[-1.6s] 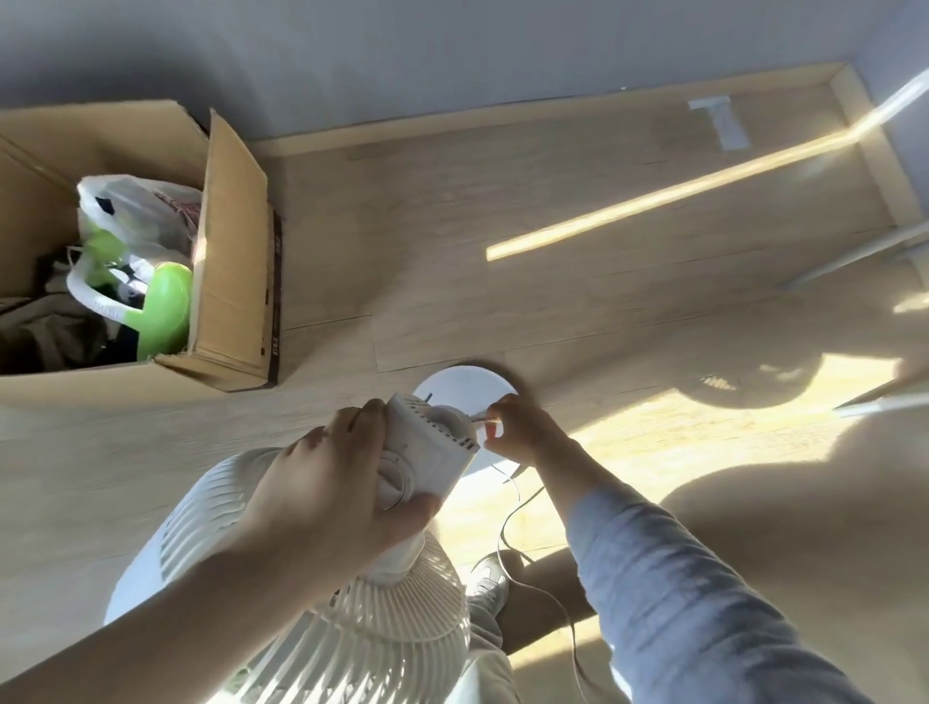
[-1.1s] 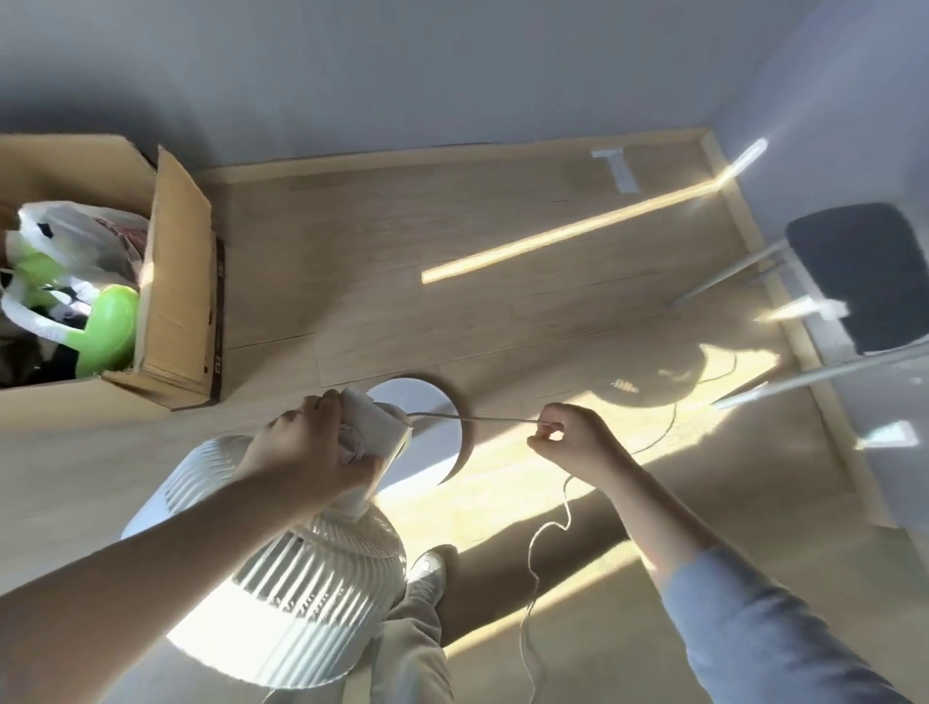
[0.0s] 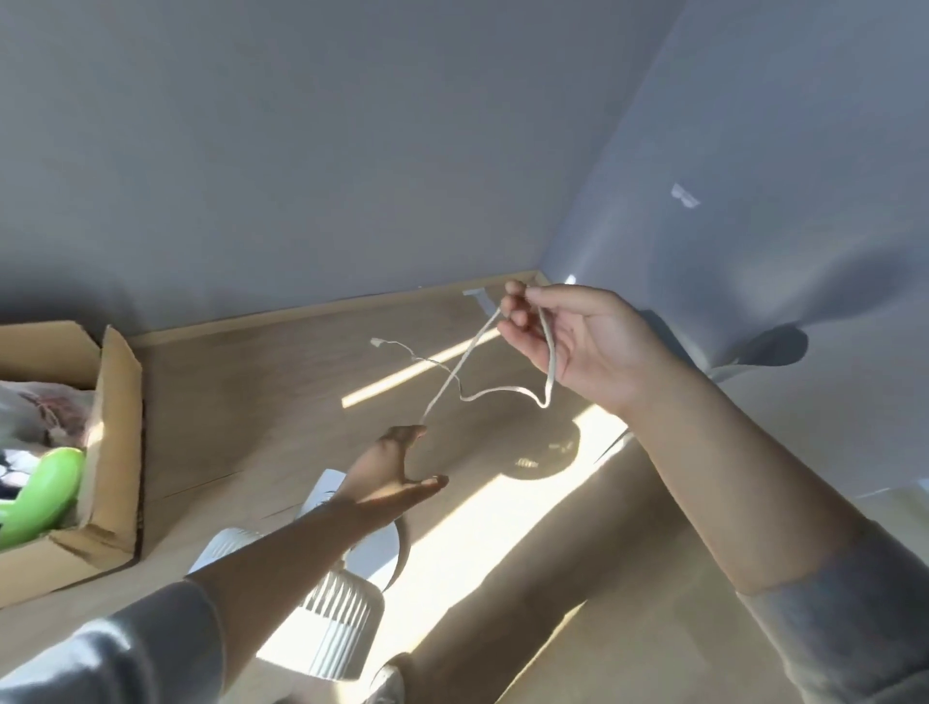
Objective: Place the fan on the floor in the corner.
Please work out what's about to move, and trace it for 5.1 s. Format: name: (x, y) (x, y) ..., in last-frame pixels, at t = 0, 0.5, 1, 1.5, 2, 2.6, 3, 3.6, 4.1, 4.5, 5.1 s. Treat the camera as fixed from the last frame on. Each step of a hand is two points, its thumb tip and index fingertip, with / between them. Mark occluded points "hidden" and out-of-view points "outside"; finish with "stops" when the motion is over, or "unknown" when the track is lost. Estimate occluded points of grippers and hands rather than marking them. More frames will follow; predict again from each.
white pedestal fan: (327, 581) (327, 581) (327, 581) (327, 581) (327, 581) (290, 557) (292, 553) (316, 490) (424, 377) (468, 306) (513, 227)
white fan power cord: (549, 341) (585, 282) (516, 397) (381, 466) (398, 435) (355, 453) (342, 454) (404, 417) (500, 341) (537, 285) (574, 228)
left hand: (447, 477)/(425, 422) (479, 450)/(463, 410) (353, 437)/(332, 461) (305, 386)/(287, 389) (270, 435)/(278, 449) (247, 571)/(168, 608) (261, 557)/(202, 607) (284, 467)/(231, 481) (402, 344)/(363, 358) (459, 269)/(419, 290) (509, 197)/(484, 209)
right hand: (520, 292)/(512, 290) (568, 232)/(553, 212) (643, 309)/(621, 318) (372, 493)/(365, 454) (383, 436)/(398, 475) (345, 464)/(355, 484) (327, 474)/(342, 483) (379, 432)/(393, 446) (473, 361)/(486, 367) (509, 301)/(521, 307) (545, 234)/(555, 243)

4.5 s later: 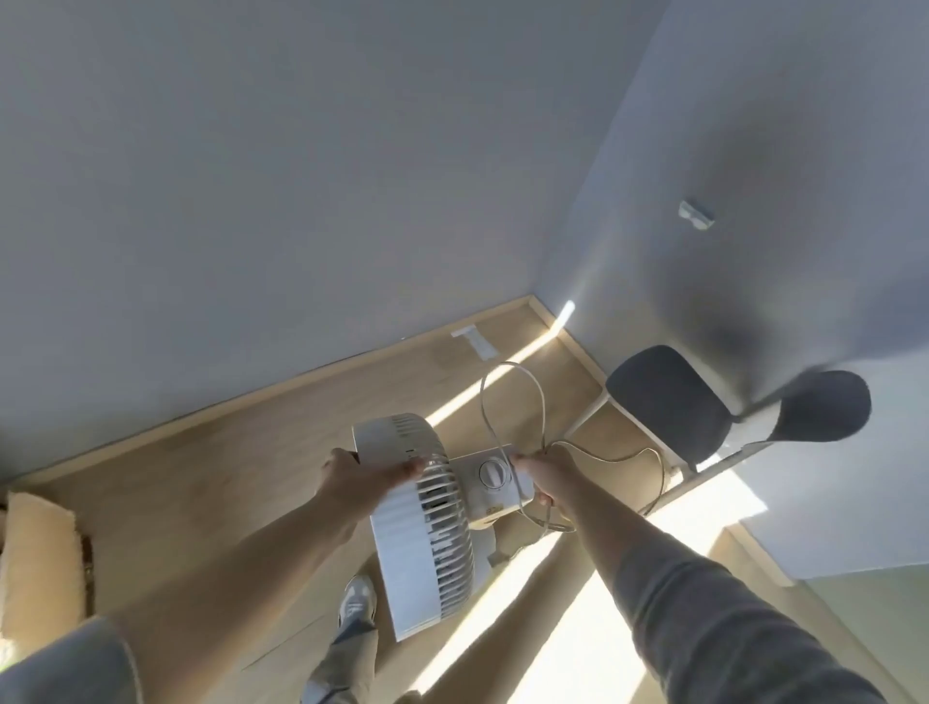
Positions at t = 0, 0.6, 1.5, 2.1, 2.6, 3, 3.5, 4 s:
white pedestal fan: (450, 505) (500, 336) (563, 230) (567, 218) (578, 217) (582, 216) (575, 222) (574, 222)
white fan power cord: (544, 443) (580, 320) (618, 217) (611, 206) (615, 195) (615, 190) (611, 195) (617, 186)
left hand: (430, 464)/(381, 471) (491, 297)/(461, 307) (564, 190)/(536, 202) (567, 178)/(541, 183) (579, 181)/(554, 186) (586, 179)/(559, 185) (581, 184)/(556, 190) (576, 187)/(551, 193)
right hand: (508, 459)/(525, 469) (543, 326)/(557, 335) (595, 226)/(602, 232) (593, 209)/(600, 220) (603, 202)/(609, 206) (603, 197)/(611, 201) (601, 198)/(607, 205) (607, 195)/(614, 191)

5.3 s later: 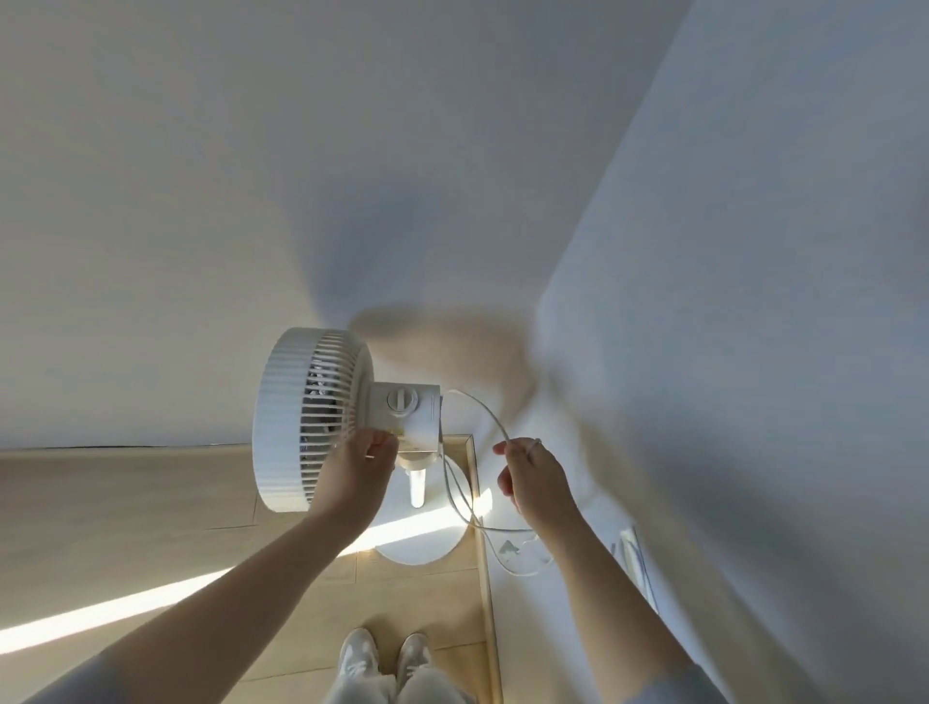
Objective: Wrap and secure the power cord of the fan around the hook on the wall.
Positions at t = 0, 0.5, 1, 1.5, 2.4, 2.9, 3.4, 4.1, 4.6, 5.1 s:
white fan power cord: (491, 525) (478, 587) outside outside (654, 703) (681, 528) (461, 544) (327, 670) (353, 648) (501, 629)
left hand: (391, 437)/(399, 451) (385, 518)/(398, 521) (397, 581)/(409, 595) (393, 588)/(425, 589) (467, 586)/(444, 546) (523, 490)/(532, 511) (387, 462)/(394, 474) (369, 601)/(352, 563) (380, 633)/(385, 618) (440, 683)/outside
right hand: (515, 445)/(497, 453) (510, 519)/(491, 528) (566, 591)/(531, 615) (609, 620)/(561, 640) outside outside (552, 600)/(518, 610) (454, 553)/(429, 577) (471, 521)/(453, 539) (571, 549)/(565, 559)

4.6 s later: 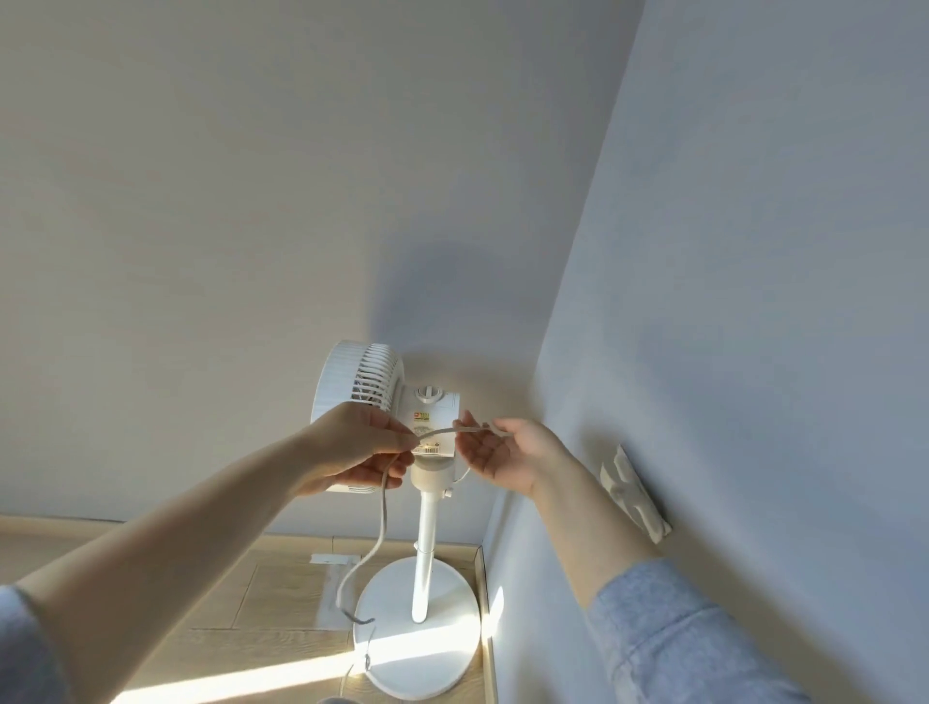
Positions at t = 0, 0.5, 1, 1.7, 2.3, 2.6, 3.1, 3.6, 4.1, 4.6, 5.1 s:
white fan power cord: (383, 501) (511, 503) (542, 516) (562, 533) (586, 562) (591, 592) (560, 589) (524, 538) (504, 510) (515, 483) (531, 467)
left hand: (415, 448)/(418, 449) (457, 531)/(463, 557) (477, 529)/(482, 548) (508, 541)/(516, 550) (514, 559)/(523, 567) (516, 581)/(521, 590) (492, 583)/(495, 592) (459, 564)/(460, 579) (461, 541)/(466, 559) (458, 537)/(466, 563) (461, 528)/(472, 551)
right hand: (486, 425)/(472, 425) (570, 456)/(563, 447) (603, 446)/(595, 458) (628, 466)/(616, 478) (633, 493)/(648, 499) (669, 541)/(662, 521) (635, 562)/(625, 561) (585, 532)/(591, 550) (554, 484)/(543, 492) (579, 448)/(569, 458) (622, 420)/(610, 425)

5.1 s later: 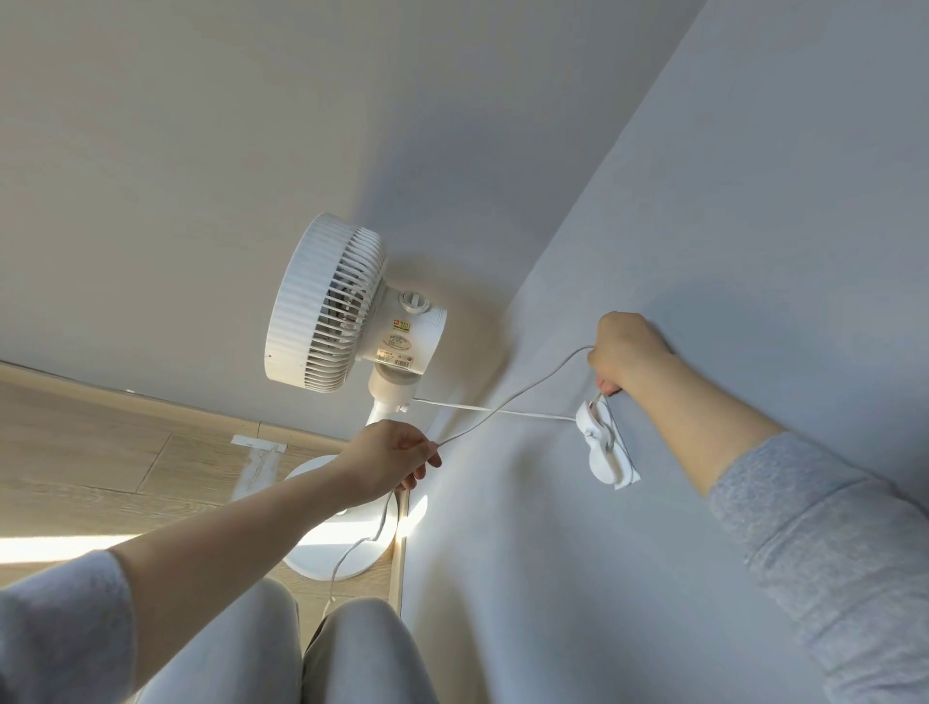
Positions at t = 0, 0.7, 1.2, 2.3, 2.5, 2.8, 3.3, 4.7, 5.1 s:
white fan power cord: (515, 395) (522, 457) (520, 517) (457, 479) (447, 476) (458, 440) (489, 405) (536, 448) (538, 528)
left hand: (429, 441)/(436, 466) (411, 455)/(419, 484) (409, 472)/(415, 499) (387, 469)/(383, 493) (387, 467)/(386, 489) (396, 471)/(392, 500) (416, 450)/(415, 486) (453, 474)/(450, 509) (448, 507)/(443, 533)
right hand: (617, 367)/(607, 369) (665, 431)/(670, 437) (646, 522)/(629, 505) (520, 482)/(513, 455) (514, 474)/(500, 474) (528, 416)/(514, 420) (567, 376)/(557, 377) (670, 461)/(669, 469) (648, 545)/(643, 557)

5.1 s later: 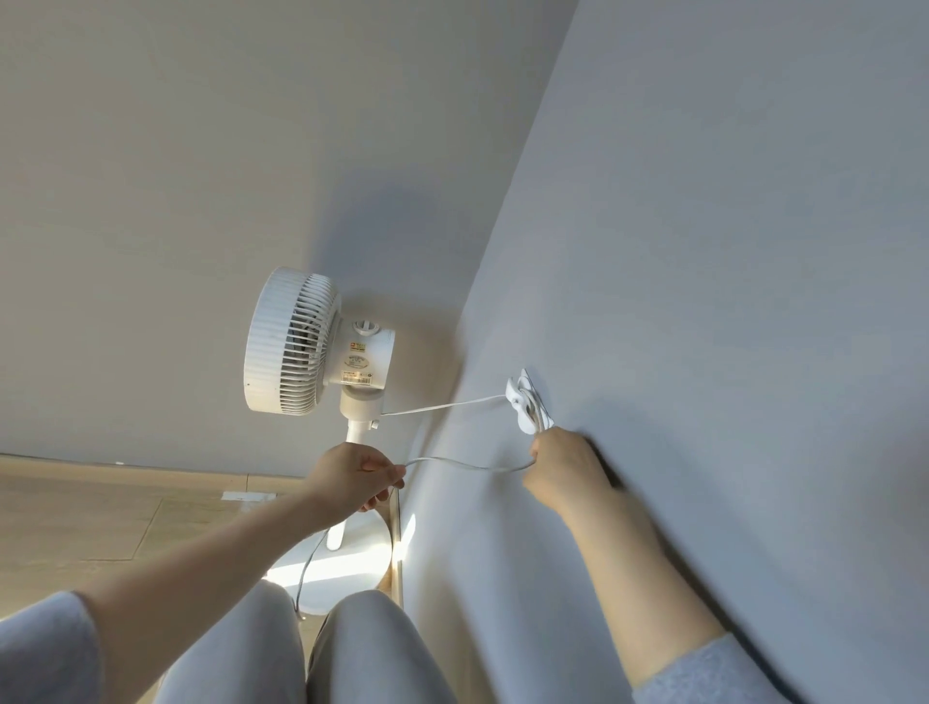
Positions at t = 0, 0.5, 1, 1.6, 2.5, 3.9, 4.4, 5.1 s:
white fan power cord: (472, 466) (452, 478) (441, 440) (422, 423) (442, 388) (451, 396) (460, 452) (455, 487)
left hand: (401, 464)/(401, 486) (390, 472)/(390, 499) (379, 468)/(377, 470) (383, 465)/(378, 471) (377, 448)/(389, 458) (374, 441)/(386, 451) (390, 464)/(397, 473) (398, 493)/(404, 503)
right hand: (556, 464)/(548, 469) (509, 466)/(517, 469) (494, 444)/(493, 447) (473, 403)/(463, 407) (510, 346)/(506, 349) (542, 375)/(532, 387) (535, 440)/(543, 443) (511, 465)/(524, 481)

